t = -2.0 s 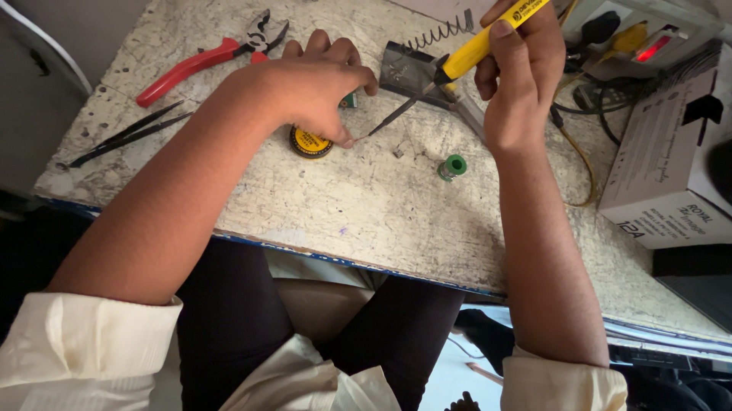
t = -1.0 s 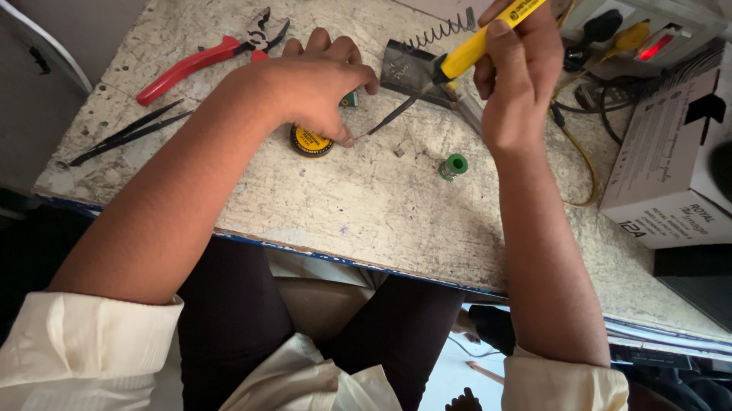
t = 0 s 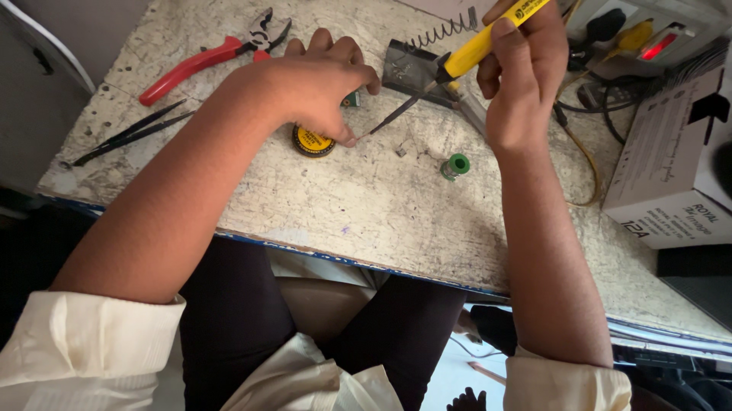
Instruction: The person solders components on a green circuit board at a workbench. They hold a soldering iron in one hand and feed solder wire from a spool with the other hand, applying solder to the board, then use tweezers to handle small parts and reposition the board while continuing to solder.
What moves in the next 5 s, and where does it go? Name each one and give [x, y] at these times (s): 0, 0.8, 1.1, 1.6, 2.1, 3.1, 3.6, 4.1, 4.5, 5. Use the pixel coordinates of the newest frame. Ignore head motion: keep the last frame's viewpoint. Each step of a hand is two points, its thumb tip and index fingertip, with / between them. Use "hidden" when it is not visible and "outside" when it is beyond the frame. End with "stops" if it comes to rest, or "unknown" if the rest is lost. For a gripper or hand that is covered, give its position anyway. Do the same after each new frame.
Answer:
yellow soldering iron: [470, 53] [488, 52] [479, 51] [482, 44] [516, 37] [512, 40] [545, 35] [552, 10] outside [457, 10]
round yellow soldering flux tin: [313, 139] [313, 139] [313, 139] [313, 139] [313, 139] [313, 139] [319, 133] [327, 120] [384, 53] [415, 57]
left hand: [353, 154]/[380, 86] [401, 102]/[390, 86] [407, 57]/[405, 54] [397, 54]/[404, 44] [416, 21]/[405, 17] [408, 68]/[361, 68] [316, 166]/[330, 114] [316, 148]/[330, 105] [376, 83]/[388, 24] [395, 91]/[411, 29]
right hand: [509, 25]/[494, 32] [527, 24]/[513, 19] [518, 26]/[501, 27] [522, 22]/[509, 13] [510, 18]/[538, 13] outside outside/[575, 1] outside [523, 2]/outside [411, 92]/[463, 12]

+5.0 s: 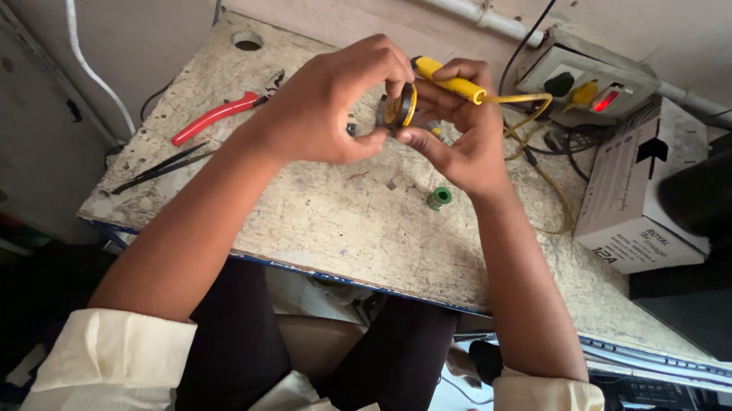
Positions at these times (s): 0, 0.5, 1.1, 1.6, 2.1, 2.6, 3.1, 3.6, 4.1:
yellow soldering iron: [435, 72] [442, 66] [432, 74] [430, 78] [428, 82] [431, 85] [427, 89] [426, 92] [432, 79]
round yellow soldering flux tin: [401, 107] [408, 107] [406, 117] [398, 126] [395, 131] [400, 136] [391, 143] [392, 131] [397, 125]
left hand: [386, 134]/[398, 86] [417, 128]/[421, 94] [412, 143]/[422, 108] [399, 146]/[402, 111] [405, 152]/[399, 119] [406, 152]/[405, 130] [393, 138]/[399, 133] [401, 148]/[401, 114] [411, 155]/[399, 104]
right hand: [400, 135]/[440, 74] [410, 129]/[457, 70] [410, 130]/[449, 77] [402, 140]/[443, 82] [401, 144]/[439, 86] [407, 138]/[439, 87] [402, 138]/[430, 90] [406, 137]/[431, 87] [409, 135]/[446, 84]

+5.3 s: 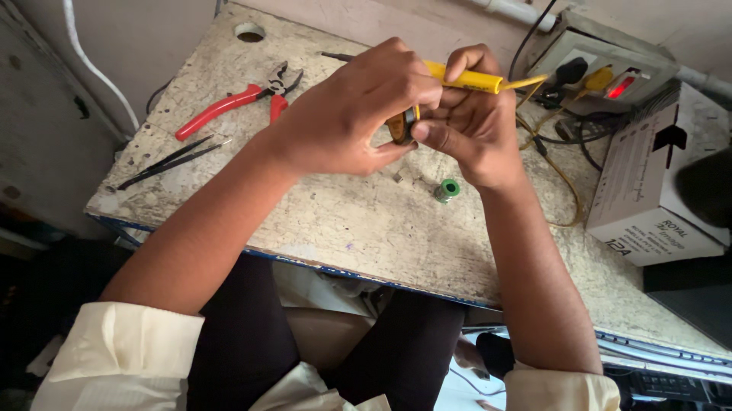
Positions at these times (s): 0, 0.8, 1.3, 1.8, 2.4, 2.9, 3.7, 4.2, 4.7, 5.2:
yellow soldering iron: [438, 72] [439, 78] [436, 78] [434, 84] [436, 81] [435, 78] [432, 75] [502, 20] [468, 31] [464, 33]
round yellow soldering flux tin: [403, 124] [400, 129] [404, 135] [400, 132] [405, 138] [402, 134] [408, 148] [407, 130] [406, 125] [414, 119]
left hand: [417, 139]/[425, 104] [428, 157]/[443, 100] [419, 148]/[445, 112] [415, 149]/[432, 107] [419, 153]/[427, 116] [423, 152]/[422, 118] [403, 151]/[413, 139] [419, 163]/[417, 112] [418, 159]/[402, 94] [425, 150]/[417, 98]
right hand: [419, 124]/[453, 73] [415, 136]/[446, 79] [418, 133]/[446, 79] [414, 139]/[443, 86] [421, 139]/[449, 88] [422, 135]/[447, 80] [425, 137]/[448, 76] [409, 161]/[493, 72] [399, 157]/[475, 74] [410, 138]/[470, 60]

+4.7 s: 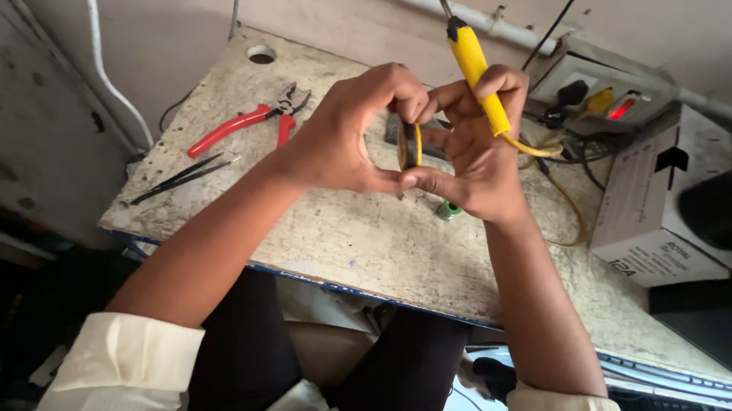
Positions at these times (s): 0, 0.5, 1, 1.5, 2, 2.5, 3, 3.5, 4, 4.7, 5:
yellow soldering iron: [470, 57] [468, 58] [456, 67] [470, 61] [439, 67] [525, 36] [471, 71] [463, 85] [458, 91] [456, 94] [473, 79]
round yellow soldering flux tin: [409, 145] [418, 139] [410, 140] [409, 145] [409, 150] [459, 106] [434, 128] [438, 130] [433, 141] [429, 148] [436, 129]
left hand: [422, 178]/[406, 116] [428, 169]/[421, 120] [417, 167]/[426, 127] [437, 159]/[450, 141] [419, 183]/[427, 137] [440, 149]/[440, 112] [441, 146]/[466, 105] [433, 150]/[455, 99] [425, 167]/[449, 110] [426, 165]/[455, 124] [427, 125]/[453, 103]
right hand: [403, 175]/[477, 97] [413, 158]/[472, 84] [410, 162]/[459, 85] [420, 152]/[472, 81] [410, 167]/[453, 100] [455, 120]/[518, 71] [428, 146]/[483, 83] [435, 146]/[487, 94] [432, 160]/[485, 104] [437, 153]/[479, 96] [438, 135]/[492, 95]

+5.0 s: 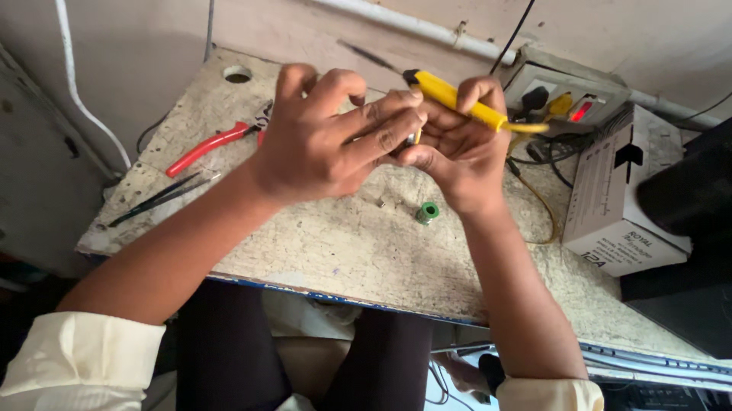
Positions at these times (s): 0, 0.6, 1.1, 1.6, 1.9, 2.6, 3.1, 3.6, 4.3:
yellow soldering iron: [438, 90] [428, 98] [427, 93] [480, 94] [539, 89] [496, 86] [496, 93] stops
round yellow soldering flux tin: [408, 138] [411, 145] [392, 138] [367, 98] [372, 111] [382, 133] [378, 131] [395, 141] [397, 138]
left hand: [400, 134]/[422, 113] [396, 132]/[427, 124] [383, 168]/[393, 116] [379, 134]/[361, 75] [372, 148]/[373, 90] [382, 168]/[404, 110] [379, 176]/[391, 112] [394, 158]/[413, 125] [392, 153]/[414, 116]
right hand: [410, 144]/[459, 104] [403, 155]/[445, 107] [391, 162]/[442, 111] [516, 82]/[494, 80] [619, 48]/[562, 61] [524, 56]/[507, 53] [489, 82]/[480, 111] [391, 160]/[384, 138] [398, 149]/[389, 127]

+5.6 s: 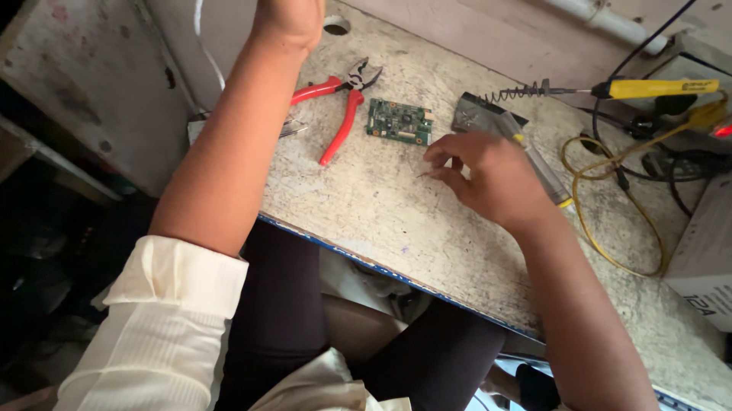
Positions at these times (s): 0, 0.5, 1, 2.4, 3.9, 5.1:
round yellow soldering flux tin: hidden hidden outside [478, 65] [462, 107] [464, 102]
black tweezers: [281, 132] [281, 132] hidden [467, 232] [516, 133] [518, 131]
right hand: [435, 177]/[432, 159] [351, 162]/[339, 140] [304, 149]/[292, 125] [466, 254]/[457, 230] [480, 129]/[502, 96] [501, 126]/[509, 125]

